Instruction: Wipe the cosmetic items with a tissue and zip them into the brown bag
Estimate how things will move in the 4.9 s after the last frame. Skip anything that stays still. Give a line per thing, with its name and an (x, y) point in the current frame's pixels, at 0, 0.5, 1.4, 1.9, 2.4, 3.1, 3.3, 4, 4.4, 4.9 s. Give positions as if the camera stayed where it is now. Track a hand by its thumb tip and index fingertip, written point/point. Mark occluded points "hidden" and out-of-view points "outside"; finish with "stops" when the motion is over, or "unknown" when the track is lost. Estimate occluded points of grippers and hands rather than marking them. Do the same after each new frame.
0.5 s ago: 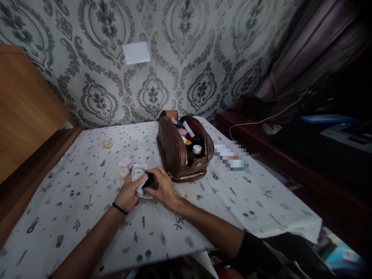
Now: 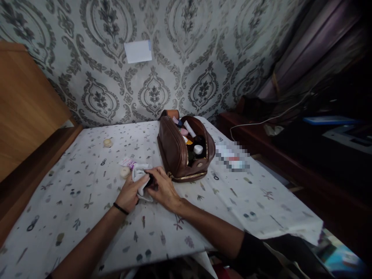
left hand: (150, 174)/(147, 169) (143, 169)/(144, 167) (145, 168)/(147, 169) (144, 169)/(145, 169) (152, 177)/(150, 167) (140, 167)/(143, 166) (141, 167)/(144, 165) (144, 169)/(146, 168) (141, 166)/(144, 166) (154, 179)/(151, 170)

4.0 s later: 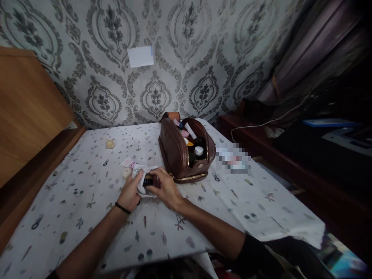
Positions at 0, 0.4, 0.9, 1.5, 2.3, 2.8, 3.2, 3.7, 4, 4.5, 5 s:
left hand: (146, 170)/(147, 169) (143, 167)/(146, 167) (156, 179)/(153, 171) (147, 170)/(149, 170) (146, 171)/(149, 171) (151, 175)/(152, 171) (154, 178)/(154, 171) (146, 170)/(149, 171) (146, 170)/(151, 172) (156, 181)/(153, 172) (148, 172)/(151, 171)

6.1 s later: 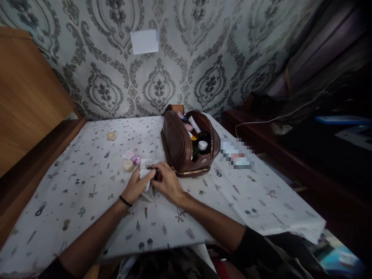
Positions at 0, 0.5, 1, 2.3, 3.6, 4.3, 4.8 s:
white tissue: (146, 177) (143, 178) (148, 175) (145, 176) (128, 161) (144, 154) (141, 169)
black jar with gold band: (155, 173) (173, 144) (205, 109) (188, 121) stops
small cream jar with yellow lid: (128, 166) (128, 166) (128, 166) (128, 166) hidden (146, 167) (144, 170)
left hand: (155, 170)/(155, 164) (146, 159)/(147, 168) (152, 161)/(152, 171) (151, 161)/(152, 172) (132, 162)/(132, 159) (143, 153)/(144, 151) (141, 155)/(142, 164)
right hand: (153, 178)/(149, 171) (175, 146)/(173, 136) (199, 114)/(203, 107) unknown

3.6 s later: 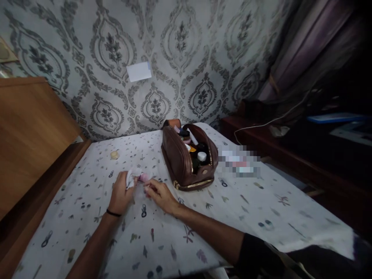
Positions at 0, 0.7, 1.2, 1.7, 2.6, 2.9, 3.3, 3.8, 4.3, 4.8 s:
white tissue: (131, 180) (145, 172) (143, 187) (147, 192) (142, 186) (150, 183) (145, 190) (148, 185) (145, 191) (151, 190)
left hand: (135, 180)/(135, 177) (144, 171)/(145, 168) (142, 173)/(144, 182) (147, 177)/(151, 179) (133, 171)/(144, 180) (152, 179)/(156, 175) (147, 174)/(146, 180) (147, 175)/(150, 173) (143, 173)/(147, 182) (150, 178)/(148, 169)
right hand: (144, 189)/(143, 189) (148, 195)/(149, 183) (153, 183)/(149, 189) (155, 180)/(153, 182) (148, 195)/(148, 183) (151, 191)/(152, 184) (146, 199)/(151, 185) (151, 189)/(152, 175) (148, 193)/(149, 180) (152, 186)/(154, 177)

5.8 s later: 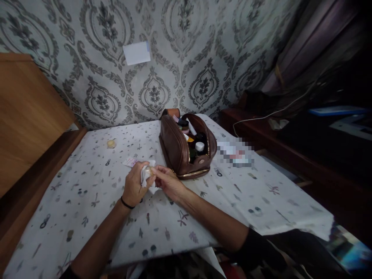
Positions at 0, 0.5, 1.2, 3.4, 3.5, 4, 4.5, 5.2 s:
white tissue: (146, 176) (145, 178) (144, 181) hidden (149, 197) (154, 193) (156, 194) (150, 189)
small cream jar with yellow lid: (149, 171) (149, 171) (149, 172) (154, 187) (156, 186) (187, 135) (189, 128) (188, 129)
left hand: (151, 174)/(150, 167) (142, 166)/(147, 169) (145, 167)/(147, 173) unknown
right hand: (151, 168)/(154, 175) (146, 175)/(149, 178) (151, 179)/(148, 171) (154, 197)/(148, 181) (154, 196)/(151, 181) (187, 140)/(187, 130) (191, 129)/(192, 126) (190, 123)/(190, 127)

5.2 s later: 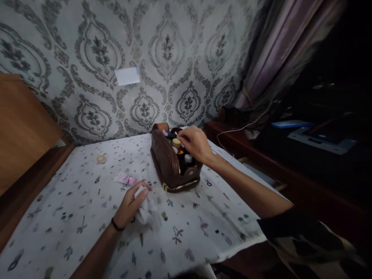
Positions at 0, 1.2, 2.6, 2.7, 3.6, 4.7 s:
white tissue: (142, 206) (100, 160) (121, 182) (117, 186) (136, 185) (122, 185)
pink and white tube: (126, 180) (126, 179) (129, 181) (127, 182) (137, 171) (129, 200)
left hand: (148, 188)/(150, 192) (103, 159)/(104, 160) (125, 174)/(126, 175) (114, 172)/(117, 174) (141, 178)/(134, 168) (121, 170)/(126, 180)
right hand: (177, 138)/(178, 142) (132, 187)/(130, 181) (132, 183)/(131, 182) (132, 183)/(132, 183) (139, 179)/(134, 182) (131, 194)/(126, 204)

